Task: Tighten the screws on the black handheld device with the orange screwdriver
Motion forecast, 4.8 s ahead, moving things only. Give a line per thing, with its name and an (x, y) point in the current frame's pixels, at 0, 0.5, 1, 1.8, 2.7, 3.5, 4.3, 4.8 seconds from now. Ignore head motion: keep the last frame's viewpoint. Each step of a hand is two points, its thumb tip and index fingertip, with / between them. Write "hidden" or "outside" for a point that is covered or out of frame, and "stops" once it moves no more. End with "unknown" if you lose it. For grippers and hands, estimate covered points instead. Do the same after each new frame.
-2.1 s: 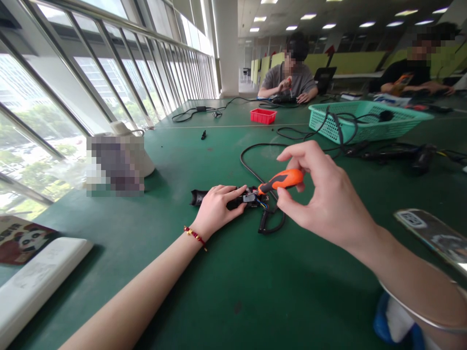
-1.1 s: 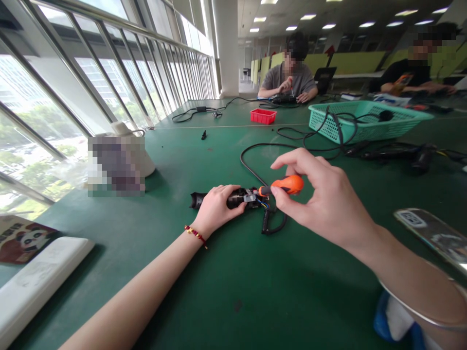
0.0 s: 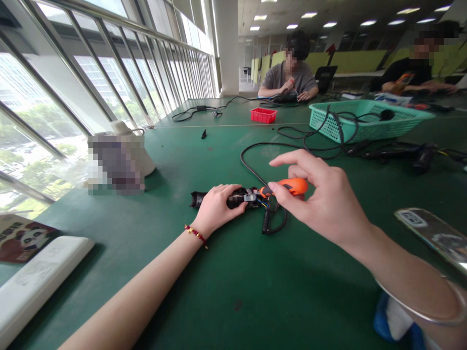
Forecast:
orange and black screwdriver: (283, 188) (285, 197) (286, 186) (291, 184) (287, 186) (308, 228) (306, 221) (306, 213)
right hand: (275, 187)/(273, 173) (274, 196)/(275, 202) (282, 179)/(282, 191) (291, 175)/(290, 187) (287, 175)/(286, 186) (313, 220)/(306, 230) (308, 215)/(306, 212) (313, 216)/(320, 201)

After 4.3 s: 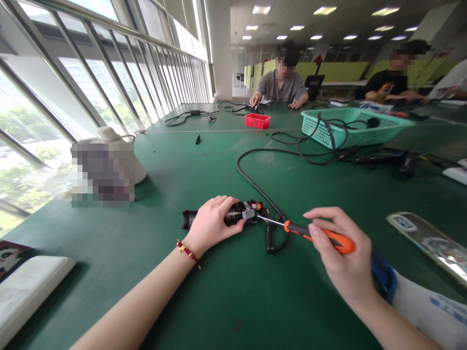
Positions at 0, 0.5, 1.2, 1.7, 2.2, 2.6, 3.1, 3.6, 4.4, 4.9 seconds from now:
orange and black screwdriver: (306, 232) (306, 225) (291, 200) (292, 203) (293, 210) (293, 207) (293, 204) (290, 213) (290, 210) (290, 208)
black corded handheld device: (230, 215) (230, 215) (228, 198) stops
left hand: (243, 219)/(240, 207) (242, 220)/(239, 207) (241, 203)/(237, 193) stops
right hand: (308, 227)/(306, 224) (314, 227)/(319, 212) (298, 200)/(298, 194) (300, 211)/(310, 190) (298, 212)/(301, 201) (300, 211)/(307, 190) (301, 213)/(308, 191) (295, 220)/(297, 203) (294, 220)/(301, 197) (298, 219)/(303, 197)

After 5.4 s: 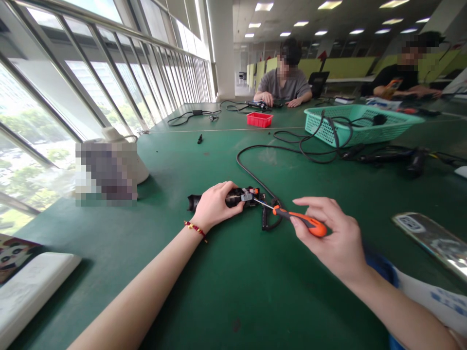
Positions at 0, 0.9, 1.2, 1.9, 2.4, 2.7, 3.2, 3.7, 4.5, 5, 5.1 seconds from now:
orange and black screwdriver: (290, 214) (291, 211) (291, 212) (291, 215) (290, 210) (289, 209) (268, 255) (262, 255) (264, 248) (283, 199) (283, 194)
black corded handheld device: (230, 198) (230, 199) (230, 199) (230, 199) (230, 199) (230, 199) (225, 202) (146, 203) (131, 196) (244, 202) (245, 196)
left hand: (242, 203)/(238, 194) (242, 203)/(238, 193) (242, 203)/(237, 193) (242, 204)/(238, 193) (242, 203)/(238, 193) (243, 204)/(237, 193) (231, 206)/(226, 199) (160, 206)/(143, 208) (142, 196)/(127, 192) (251, 210)/(247, 197) (251, 201)/(248, 189)
right hand: (295, 221)/(296, 202) (296, 216)/(296, 202) (296, 217)/(297, 200) (295, 217)/(295, 204) (296, 219)/(297, 201) (295, 220)/(293, 206) (273, 276)/(267, 271) (271, 278)/(259, 273) (270, 271)/(260, 264) (284, 216)/(273, 201) (284, 212)/(274, 197)

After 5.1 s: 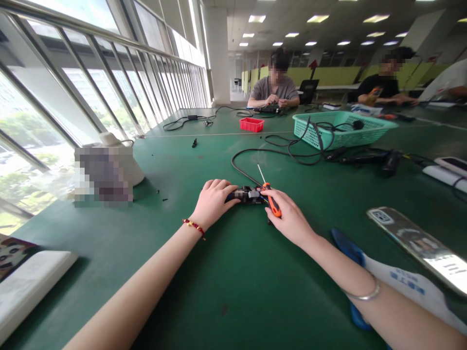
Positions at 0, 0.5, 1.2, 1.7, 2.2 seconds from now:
small black screw: (158, 192) hidden hidden (240, 198) (241, 197)
left hand: (240, 200)/(238, 189) (151, 201)/(162, 193) (243, 224)/(246, 225) (240, 198)/(238, 197) (242, 198)/(239, 198)
right hand: (269, 209)/(261, 196) (269, 212)/(262, 197) (264, 220)/(256, 201) stops

